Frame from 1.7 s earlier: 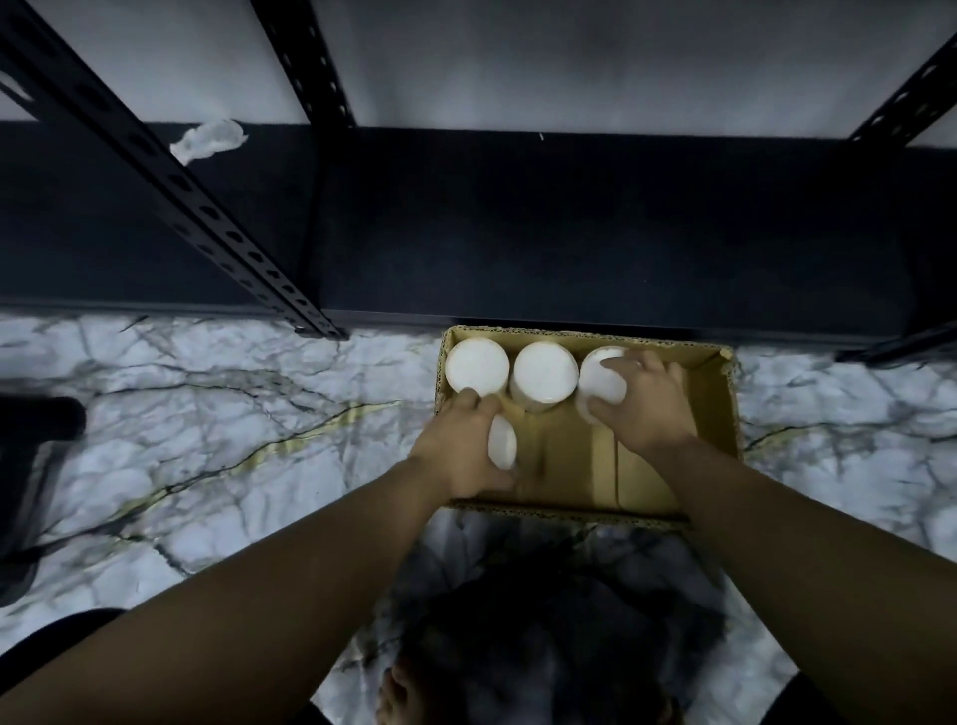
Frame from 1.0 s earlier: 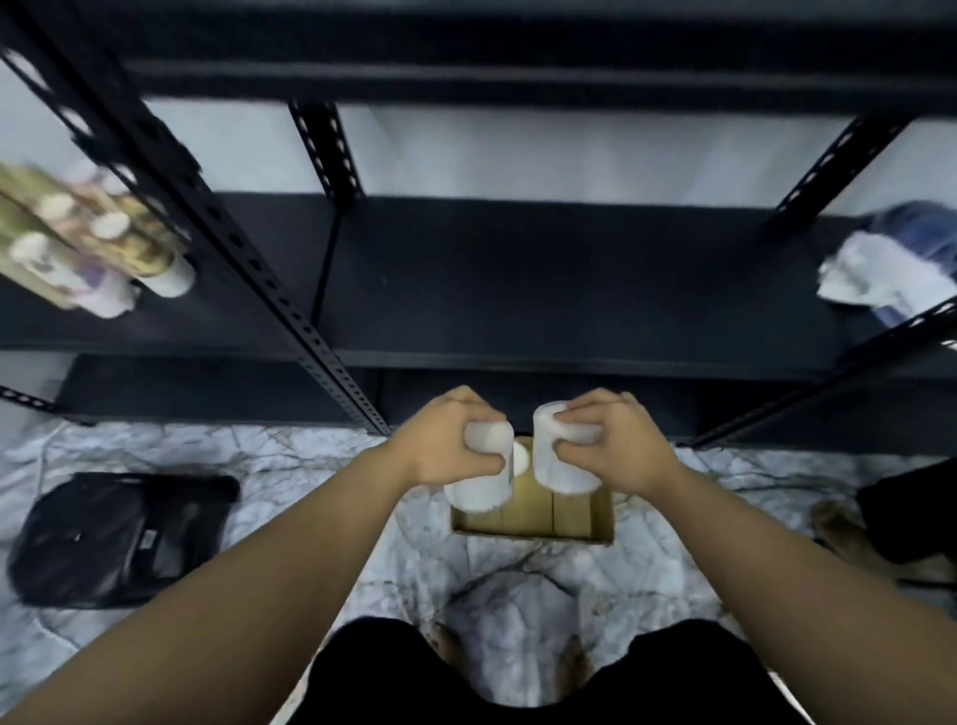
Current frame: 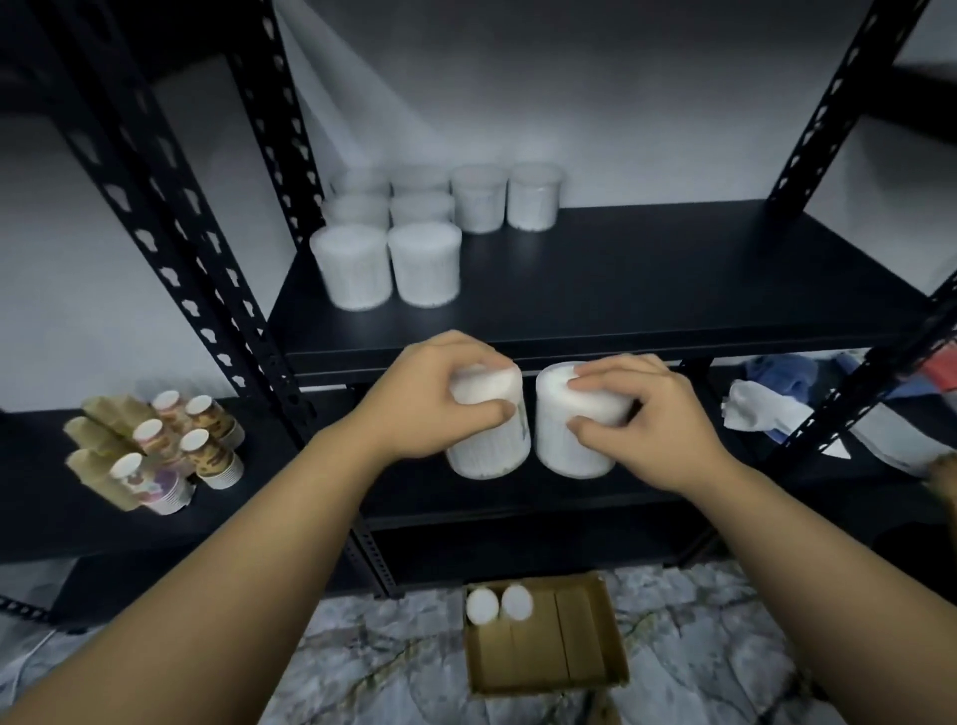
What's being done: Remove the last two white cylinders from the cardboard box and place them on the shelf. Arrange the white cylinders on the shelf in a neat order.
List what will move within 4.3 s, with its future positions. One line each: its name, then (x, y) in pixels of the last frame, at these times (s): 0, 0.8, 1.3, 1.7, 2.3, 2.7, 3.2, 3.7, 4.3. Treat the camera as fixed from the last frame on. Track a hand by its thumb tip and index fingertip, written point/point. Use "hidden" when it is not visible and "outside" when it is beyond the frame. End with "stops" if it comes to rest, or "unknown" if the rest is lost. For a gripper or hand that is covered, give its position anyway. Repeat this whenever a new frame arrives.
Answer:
white cylindrical cotton swab tub: (487, 423) (524, 297) (522, 290) (521, 278) (492, 239) (489, 234) (485, 226) stops
white cylindrical cotton swab tub: (577, 420) (595, 280) (597, 277) (585, 268) (543, 231) stops
left hand: (508, 407)/(515, 368) (569, 279)/(558, 250) (531, 298)/(540, 261) (539, 278)/(539, 248) (512, 228)/(501, 202) (508, 226)/(496, 199) (547, 268)/(532, 229) (534, 444)/(524, 404) (502, 607)/(488, 576)
right hand: (575, 426)/(569, 389) (602, 284)/(602, 259) (628, 288)/(618, 257) (613, 273)/(603, 251) (557, 227)/(553, 211) (552, 223)/(549, 208) (563, 263)/(559, 231) (568, 434)/(562, 402) (567, 588)/(557, 558)

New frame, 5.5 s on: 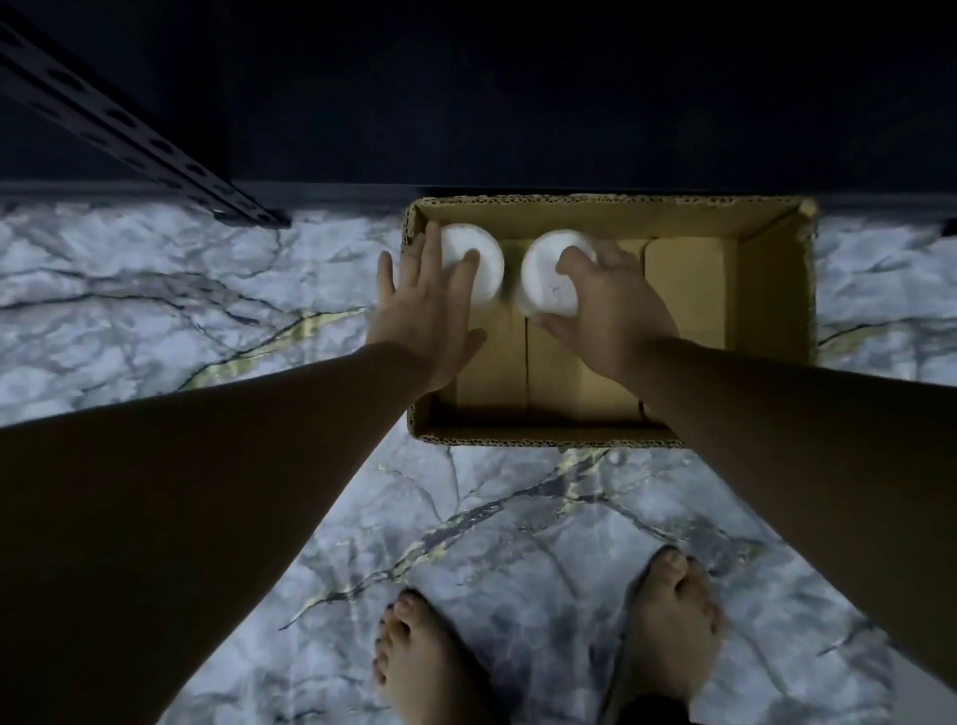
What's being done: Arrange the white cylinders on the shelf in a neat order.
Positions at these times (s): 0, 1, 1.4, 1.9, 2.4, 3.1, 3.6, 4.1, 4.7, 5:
white cylindrical cotton swab tub: (470, 265) (499, 411) hidden hidden hidden hidden hidden hidden hidden hidden
white cylindrical cotton swab tub: (555, 274) (800, 438) hidden hidden hidden hidden hidden hidden hidden hidden
left hand: (484, 327)/(465, 249) (580, 414)/(511, 295) unknown
right hand: (541, 320)/(562, 268) (802, 372)/(706, 289) unknown

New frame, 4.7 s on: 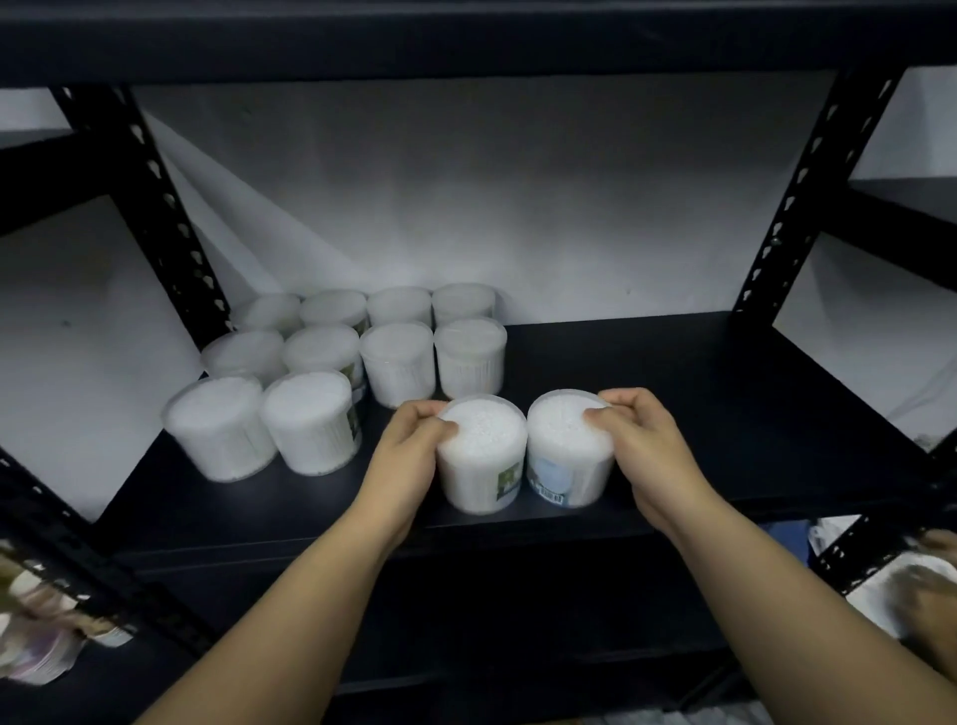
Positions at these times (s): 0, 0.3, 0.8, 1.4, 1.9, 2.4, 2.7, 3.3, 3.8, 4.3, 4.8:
white cylindrical cotton swab tub: (481, 454) (492, 448) (497, 449) (512, 444) (520, 445) (606, 405) (664, 363) (690, 309) (692, 302) (694, 301) (699, 299)
white cylindrical cotton swab tub: (570, 448) (576, 442) (580, 443) (582, 437) (589, 436) (663, 404) (711, 367) (730, 315) (721, 304) (724, 304) (737, 300)
left hand: (450, 430)/(456, 416) (461, 407)/(468, 409) (484, 396)/(486, 399) (553, 444)/(511, 394) (546, 446)/(535, 397) (631, 405)/(604, 364) (685, 365)/(675, 332) (717, 309)/(691, 288) (710, 297)/(686, 280) (690, 313)/(678, 293) (693, 314)/(681, 278)
right hand: (589, 412)/(592, 399) (592, 395)/(586, 386) (577, 393)/(575, 388) (558, 436)/(585, 384) (572, 440)/(582, 383) (653, 402)/(664, 355) (702, 361)/(711, 323) (722, 303)/(731, 282) (716, 295)/(729, 274) (723, 294)/(737, 276) (732, 296)/(746, 271)

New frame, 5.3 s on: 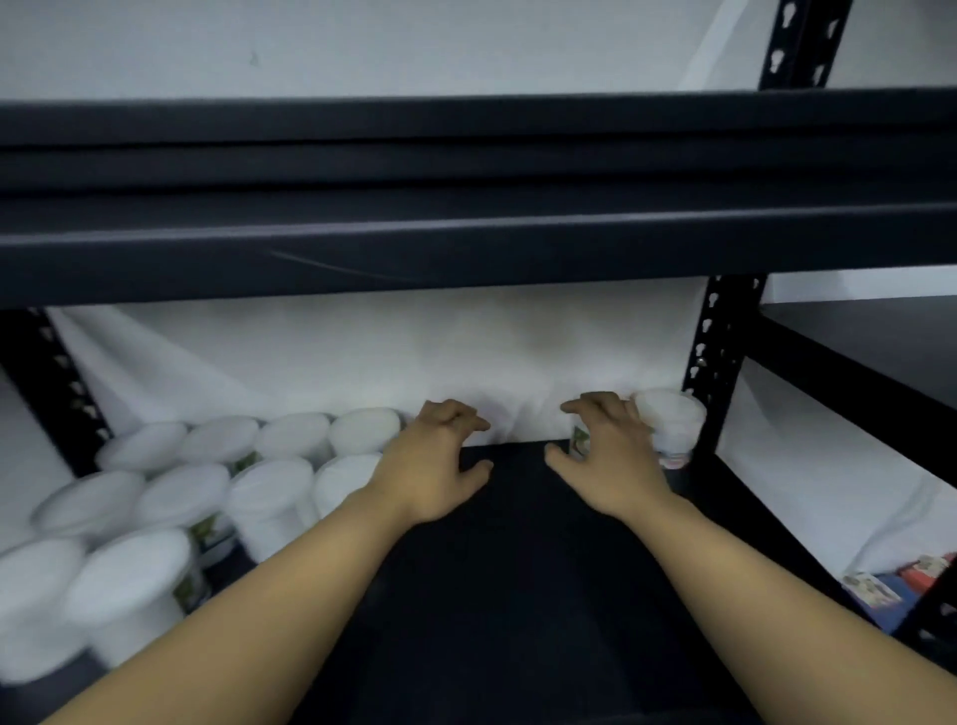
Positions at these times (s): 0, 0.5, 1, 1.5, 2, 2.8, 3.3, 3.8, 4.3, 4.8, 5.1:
white cylindrical cotton swab tub: (274, 507) (296, 499) (301, 547) (320, 609) (328, 609) (352, 611) (350, 605) (359, 595) (362, 594) (350, 602) (387, 589)
white cylindrical cotton swab tub: (347, 486) (355, 504) (379, 544) (406, 612) (423, 602) (446, 598) (444, 594) (448, 587) (453, 588) (440, 595) (474, 585)
left hand: (490, 462)/(488, 419) (304, 518)/(296, 498) (312, 590)/(314, 522) (324, 653)/(322, 585) (330, 608)/(281, 540) (354, 565)/(365, 542) (348, 547)/(335, 524) (352, 561)/(355, 539) (365, 557)/(374, 532) (359, 606)/(363, 565) (399, 590)/(404, 550)
right hand: (551, 446)/(562, 407) (354, 521)/(357, 464) (374, 585)/(376, 519) (391, 638)/(411, 587) (399, 581)/(460, 529) (431, 544)/(428, 530) (424, 526)/(448, 502) (435, 534)/(439, 512) (434, 544)/(425, 517) (425, 602)/(439, 552) (466, 594)/(474, 545)

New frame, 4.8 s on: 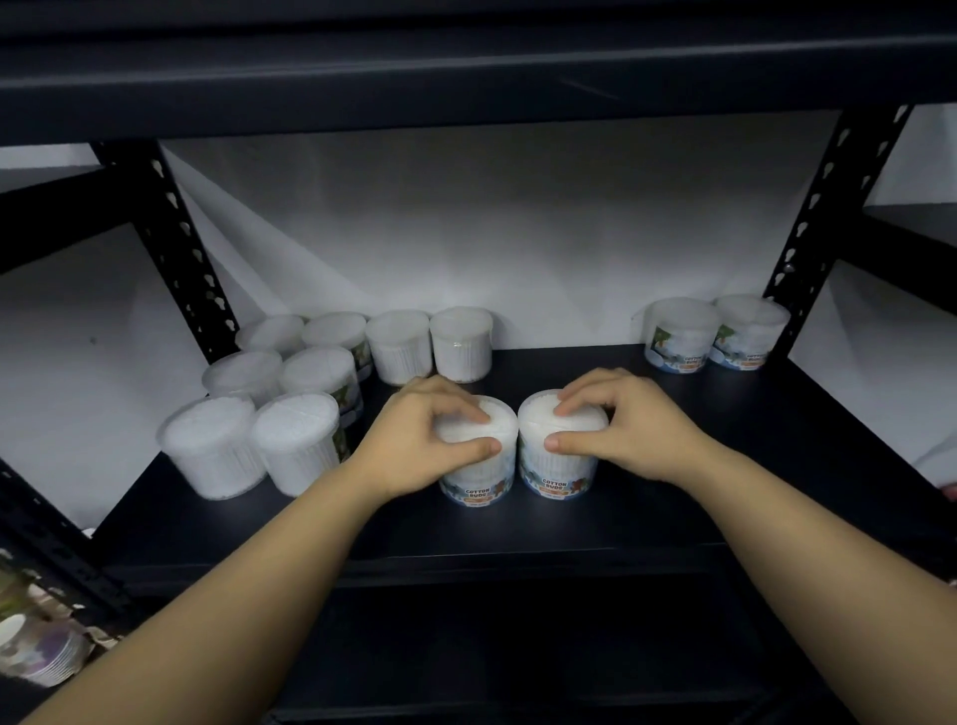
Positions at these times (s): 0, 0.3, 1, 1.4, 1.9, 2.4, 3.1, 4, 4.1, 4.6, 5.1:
white cylindrical cotton swab tub: (477, 451) (506, 444) (658, 409) (711, 389) (722, 375) (724, 375) (715, 373) stops
white cylindrical cotton swab tub: (559, 444) (588, 439) (748, 411) (795, 393) (800, 372) (794, 368) stops
white cylindrical cotton swab tub: (401, 347) (401, 347) (401, 347) (401, 347) (401, 347) (401, 347) (401, 347) (404, 344) (408, 346) (451, 398) (476, 444)
white cylindrical cotton swab tub: (462, 344) (462, 344) (462, 344) (462, 344) (462, 344) (462, 344) (462, 344) (462, 345) (466, 347) (520, 393) (554, 439)
left hand: (496, 446)/(489, 421) (526, 438)/(521, 413) (677, 408)/(674, 379) (736, 388)/(721, 361) (748, 374)/(727, 348) (750, 372)/(729, 346) (712, 357)/(687, 327) (425, 374)/(399, 328) (428, 379)/(403, 331) (471, 440)/(448, 375) (492, 481)/(471, 421)
right hand: (549, 447)/(553, 414) (582, 443)/(582, 411) (733, 410)/(738, 386) (784, 390)/(793, 371) (798, 368)/(818, 365) (796, 366)/(814, 363) (749, 347)/(762, 317) (450, 363)/(458, 325) (459, 365)/(464, 328) (515, 420)/(514, 375) (548, 459)/(545, 421)

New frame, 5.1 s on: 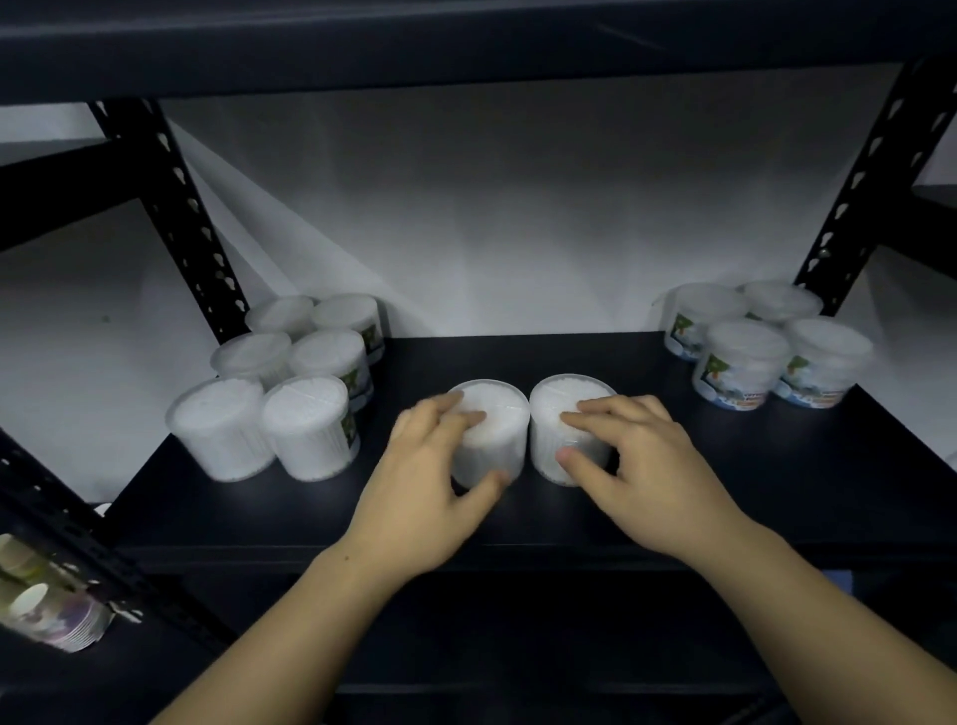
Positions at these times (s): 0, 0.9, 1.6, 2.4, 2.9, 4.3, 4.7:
white cylindrical cotton swab tub: (489, 432) (498, 443) (497, 444) (510, 442) (509, 445) (731, 437) (814, 435)
white cylindrical cotton swab tub: (570, 429) (583, 441) (587, 443) (595, 439) (598, 447) (819, 444) (892, 437)
left hand: (505, 472)/(484, 409) (477, 403)/(488, 397) (497, 382)/(495, 374) (510, 412)/(510, 385) (511, 412)/(516, 384) (740, 444)/(734, 417) (831, 440)/(816, 412)
right hand: (563, 451)/(561, 411) (592, 389)/(582, 390) (587, 369)/(582, 371) (578, 393)/(580, 383) (580, 404)/(576, 392) (829, 443)/(810, 413) (878, 419)/(871, 395)

